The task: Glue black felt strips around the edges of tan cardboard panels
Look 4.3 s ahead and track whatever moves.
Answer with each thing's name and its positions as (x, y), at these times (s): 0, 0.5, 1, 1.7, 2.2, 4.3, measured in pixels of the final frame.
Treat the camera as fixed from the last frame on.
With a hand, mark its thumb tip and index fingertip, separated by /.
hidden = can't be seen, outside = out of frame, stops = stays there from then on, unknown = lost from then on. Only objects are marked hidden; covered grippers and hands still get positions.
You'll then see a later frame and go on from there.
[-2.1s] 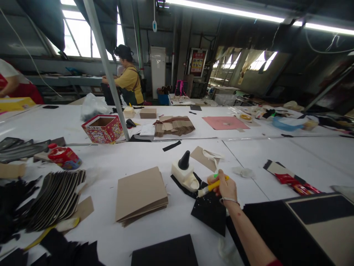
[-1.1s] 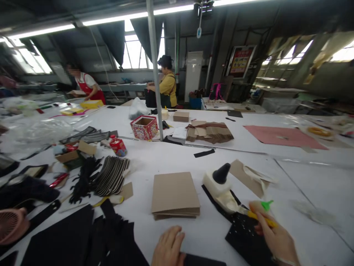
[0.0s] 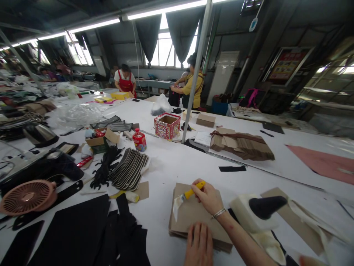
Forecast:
yellow-handled glue brush: (188, 194) (231, 190) outside outside hidden outside
left hand: (211, 249)/(210, 229) (209, 239)/(209, 227) (206, 237)/(209, 228) (204, 243)/(203, 237) (201, 252)/(203, 237) (197, 251)/(200, 241)
right hand: (192, 184)/(193, 188) (234, 182)/(233, 187) outside outside unknown

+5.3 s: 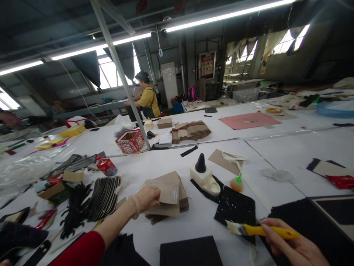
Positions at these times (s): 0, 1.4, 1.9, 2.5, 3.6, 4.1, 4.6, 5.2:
yellow-handled glue brush: (259, 231) hidden (178, 204) (172, 193) outside outside outside outside
tan cardboard panel: (159, 192) (155, 183) (154, 180) (151, 177) outside outside outside outside
tan cardboard panel: (164, 202) (159, 201) (158, 194) stops
left hand: (158, 205)/(157, 202) (158, 198)/(155, 192) (158, 197)/(155, 192) (160, 189)/(159, 186) unknown

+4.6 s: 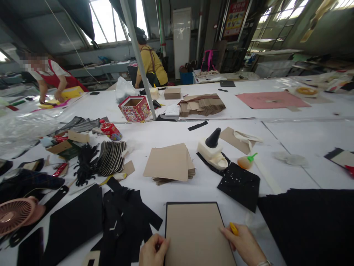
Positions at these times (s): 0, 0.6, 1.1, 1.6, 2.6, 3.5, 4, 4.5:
yellow-handled glue brush: (235, 230) (232, 229) (230, 229) (232, 230) (229, 227) (216, 237) (228, 230) (247, 217)
tan cardboard panel: (197, 236) (198, 233) (199, 231) (199, 237) (199, 234) (188, 234) stops
right hand: (222, 226)/(230, 240) (222, 227)/(228, 238) (223, 230)/(227, 237) (222, 228)/(228, 239) (224, 229)/(228, 237) (226, 250)/(203, 215) unknown

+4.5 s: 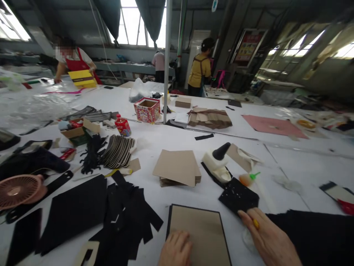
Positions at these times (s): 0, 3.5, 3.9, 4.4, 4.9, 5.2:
yellow-handled glue brush: (256, 224) (195, 239) outside (236, 233) (223, 217) (224, 216)
black felt strip: hidden hidden (169, 244) (199, 228) (196, 216) (195, 215)
left hand: (191, 255)/(190, 245) (130, 223)/(130, 228) outside/(166, 237) (184, 224)/(180, 228) (177, 210)/(172, 215) (176, 209)/(172, 215)
right hand: (243, 216)/(246, 225) (172, 248)/(172, 236) outside (225, 230)/(230, 239) (218, 218)/(220, 223) (217, 217)/(220, 223)

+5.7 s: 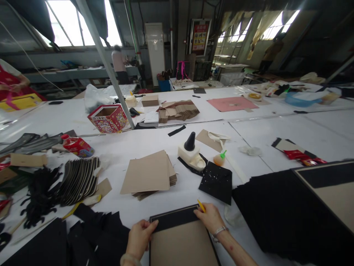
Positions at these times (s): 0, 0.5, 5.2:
yellow-handled glue brush: (202, 208) (203, 207) (231, 184)
black felt strip: (175, 218) (176, 218) (334, 175)
right hand: (197, 210)/(200, 216) (197, 210)/(201, 216) (231, 175)/(231, 182)

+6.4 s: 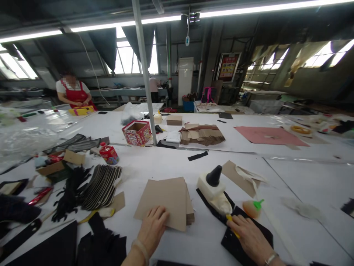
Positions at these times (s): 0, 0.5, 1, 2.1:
yellow-handled glue brush: (234, 227) (205, 190) (148, 197) (193, 225)
left hand: (162, 225)/(170, 215) (172, 223)/(175, 213) (171, 223)/(173, 214) (167, 222)/(170, 217)
right hand: (235, 228)/(229, 230) (211, 187)/(209, 187) (150, 186)/(153, 189) (191, 226)/(190, 230)

